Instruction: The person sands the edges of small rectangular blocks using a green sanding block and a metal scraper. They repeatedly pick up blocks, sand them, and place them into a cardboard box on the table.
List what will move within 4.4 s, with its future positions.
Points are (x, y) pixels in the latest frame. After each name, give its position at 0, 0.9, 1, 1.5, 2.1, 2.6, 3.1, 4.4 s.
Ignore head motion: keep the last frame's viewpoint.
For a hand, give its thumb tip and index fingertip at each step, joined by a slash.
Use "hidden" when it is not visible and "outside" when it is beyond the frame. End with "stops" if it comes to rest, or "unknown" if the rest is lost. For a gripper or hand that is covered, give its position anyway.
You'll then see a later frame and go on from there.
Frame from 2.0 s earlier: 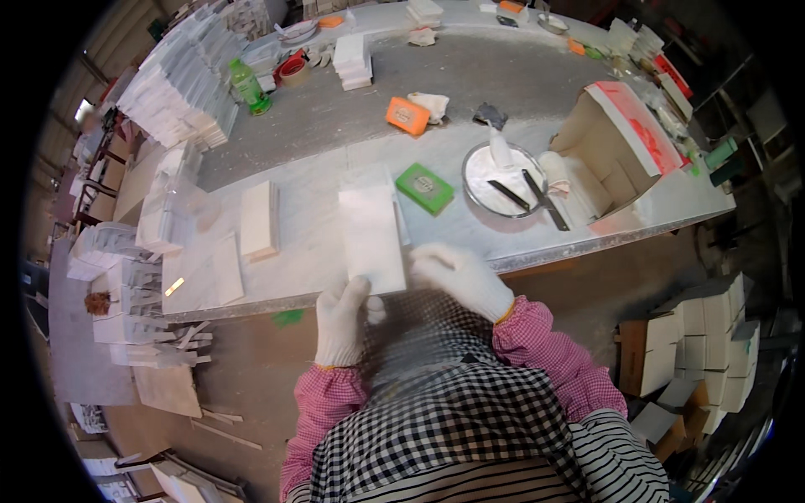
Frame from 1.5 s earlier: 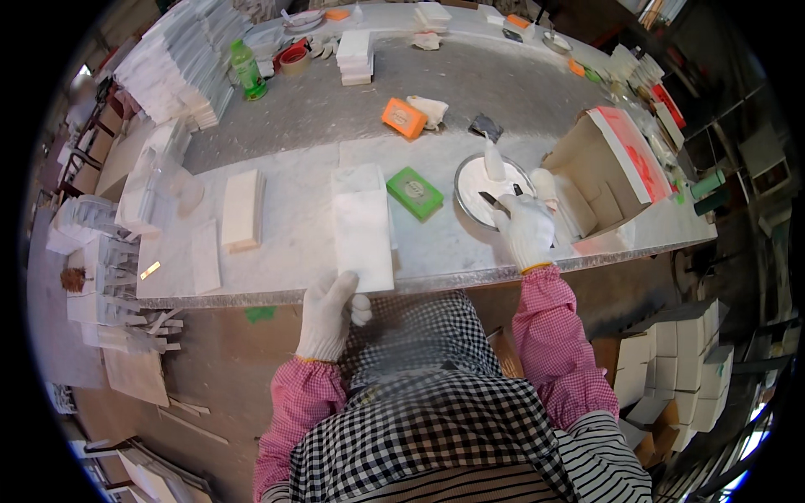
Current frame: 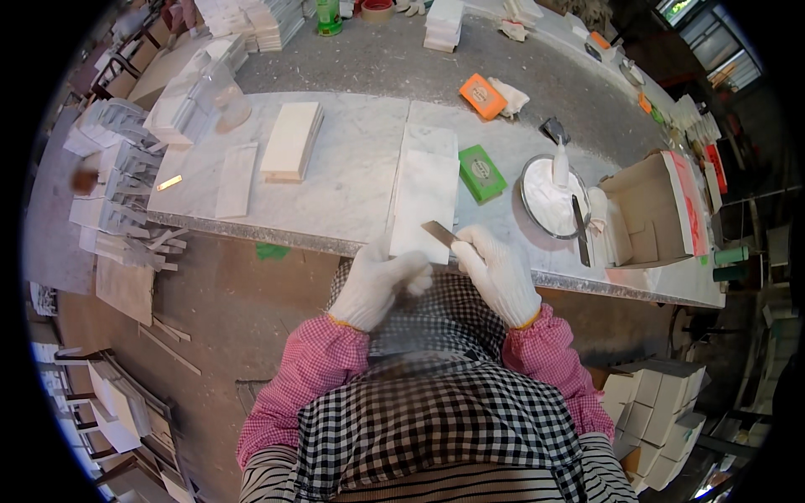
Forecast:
plain white marble tile: (424, 207) (426, 207) (425, 206) (437, 210) (261, 170) hidden hidden (257, 169)
short dark metal scraper blade: (443, 235) (479, 227) (514, 211) (555, 202) stops
teal and red blade case: hidden hidden hidden hidden hidden (694, 234) (694, 234) (668, 221)
left hand: (419, 258)/(424, 244) (410, 245)/(420, 247) (405, 242)/(417, 246) (409, 253)/(417, 251) (231, 210)/(246, 210) (220, 179)/(236, 180) (278, 163)/(280, 166) (217, 256)/(211, 258)
right hand: (460, 247)/(460, 245) (490, 241)/(485, 234) (524, 224)/(521, 218) (481, 228)/(504, 189) (530, 242)/(549, 219) (630, 284)/(639, 278) (663, 253)/(669, 258) (669, 235)/(671, 239)

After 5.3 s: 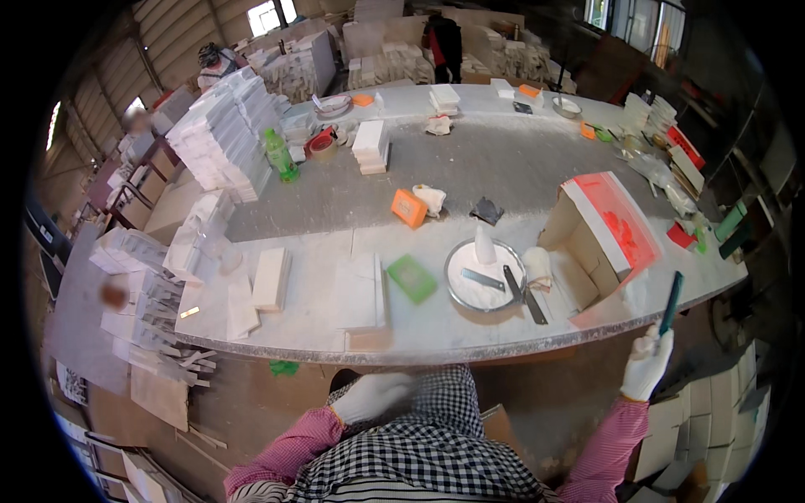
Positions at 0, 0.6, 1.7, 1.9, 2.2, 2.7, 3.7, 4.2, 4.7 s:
teal and red blade case: (672, 303) (360, 354) (354, 347) (369, 361) (371, 362) (372, 367) stops
left hand: (406, 392)/(410, 382) (384, 359)/(394, 336) (358, 354)/(377, 349) (364, 373)/(378, 371) (395, 390)/(398, 399) stops
right hand: (669, 331)/(663, 319) (409, 372)/(417, 350) (394, 372)/(395, 362) (403, 370)/(400, 362) (403, 361)/(398, 360) (412, 362)/(398, 349) (415, 350)/(408, 360) (416, 344)/(407, 359) (401, 367)/(394, 375)

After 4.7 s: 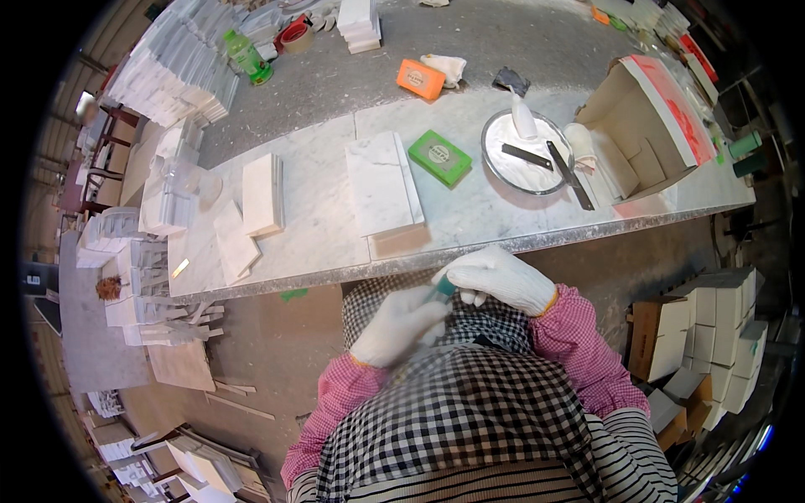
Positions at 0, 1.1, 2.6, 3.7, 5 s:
teal and red blade case: (441, 289) (442, 288) (444, 273) (439, 265) (472, 319)
shiny new metal scraper blade: hidden (478, 234) (552, 114) stops
left hand: (443, 307)/(448, 317) (445, 306)/(443, 318) (449, 291)/(455, 297) (442, 286)/(450, 296) (443, 287)/(448, 306)
right hand: (452, 273)/(441, 284) (505, 210)/(500, 208) (494, 180)/(476, 161) (452, 219)/(435, 201) (492, 281)/(484, 284)

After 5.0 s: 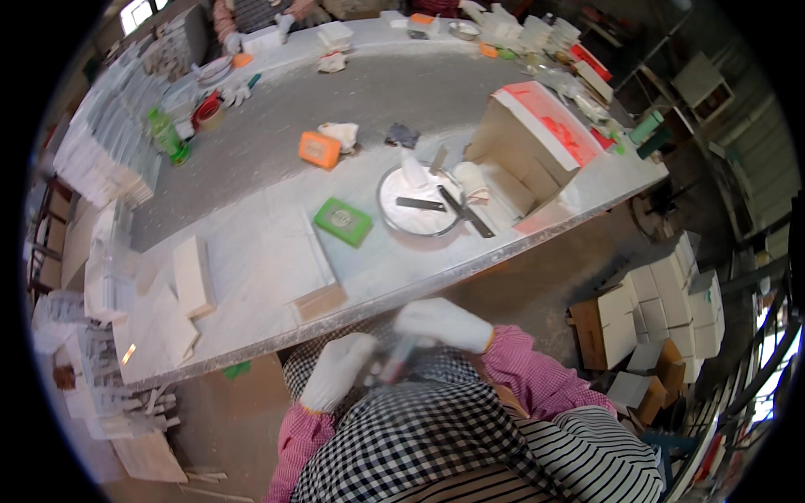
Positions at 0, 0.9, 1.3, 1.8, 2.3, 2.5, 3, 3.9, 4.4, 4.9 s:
teal and red blade case: (399, 358) (585, 184) stops
shiny new metal scraper blade: (438, 160) (438, 160) (438, 160) (438, 160) (438, 160) (438, 160) (438, 160) (445, 153) (450, 157) (380, 189)
left hand: (366, 336)/(377, 352) (367, 354)/(370, 340) (338, 359)/(366, 342) (327, 374)/(366, 358) (300, 338)/(322, 327) (269, 293)/(266, 283) (295, 233)/(260, 221) stops
right hand: (410, 322)/(404, 326) (494, 233)/(489, 232) (362, 356)/(343, 347) (360, 365)/(365, 356) (399, 302)/(395, 294) (393, 278)/(380, 258) (358, 287)/(321, 275) (441, 158)/(446, 142) (443, 165)/(457, 161) (386, 216)/(386, 214)

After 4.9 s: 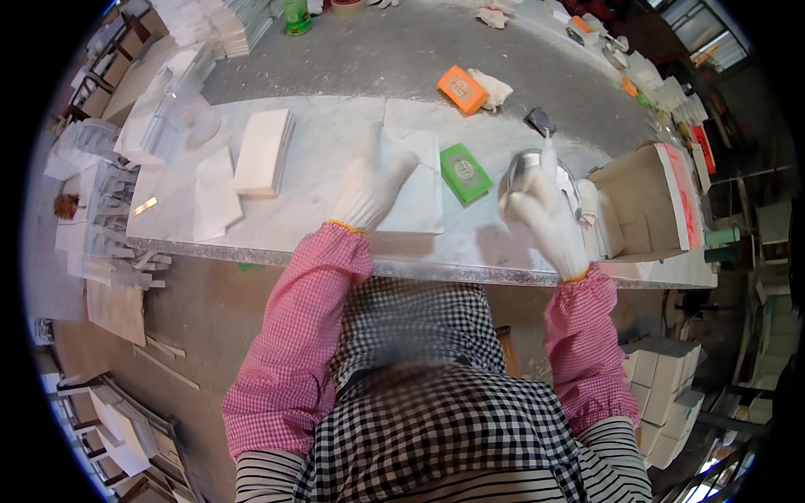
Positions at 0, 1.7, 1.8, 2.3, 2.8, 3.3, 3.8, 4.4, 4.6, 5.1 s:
grey-veined white marble tile: (409, 185) (409, 185) (409, 185) (409, 185) (409, 185) (409, 185) (409, 185) (403, 177) (386, 177) (207, 185)
shiny new metal scraper blade: (530, 166) (423, 223) (425, 223) (554, 164) (572, 171) (579, 174) stops
left hand: (415, 159)/(378, 127) (413, 159)/(378, 128) (414, 159)/(380, 131) (412, 156)/(377, 127) (412, 157)/(377, 130) (398, 149)/(374, 122) (395, 148)/(376, 124) (380, 194)/(365, 211) (351, 185)/(352, 196) (193, 194)/(206, 214)
right hand: (520, 195)/(517, 191) (449, 236)/(439, 215) (450, 234)/(440, 213) (571, 186)/(569, 175) (580, 173)/(575, 169) (449, 186)/(452, 143) (410, 232)/(430, 175) (408, 239)/(435, 184) (415, 239)/(435, 188) (417, 238)/(438, 189)

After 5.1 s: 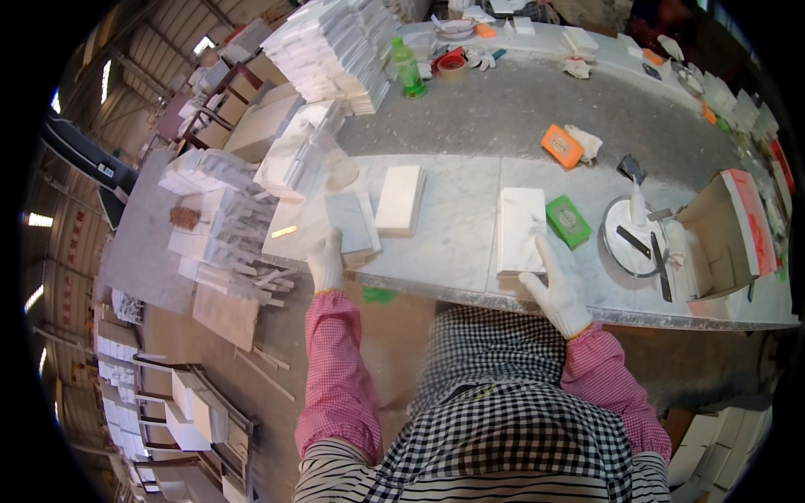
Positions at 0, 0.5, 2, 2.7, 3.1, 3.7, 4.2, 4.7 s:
white marble tile with dark smudge: (522, 229) (522, 229) (522, 229) (522, 229) (522, 231) (527, 235) (557, 238) (552, 249)
left hand: (333, 229)/(342, 247) (387, 238)/(341, 232) (362, 247)/(328, 231) (482, 256)/(490, 266) (492, 254)/(492, 275) (486, 260)/(492, 276) (512, 266)/(527, 279) (515, 288)/(518, 296)
right hand: (526, 278)/(543, 236) (527, 279)/(543, 236) (525, 282)/(554, 239) (527, 285)/(543, 242) (526, 286)/(545, 245) (534, 282)/(547, 249) (535, 308)/(550, 271) (545, 315)/(552, 296)

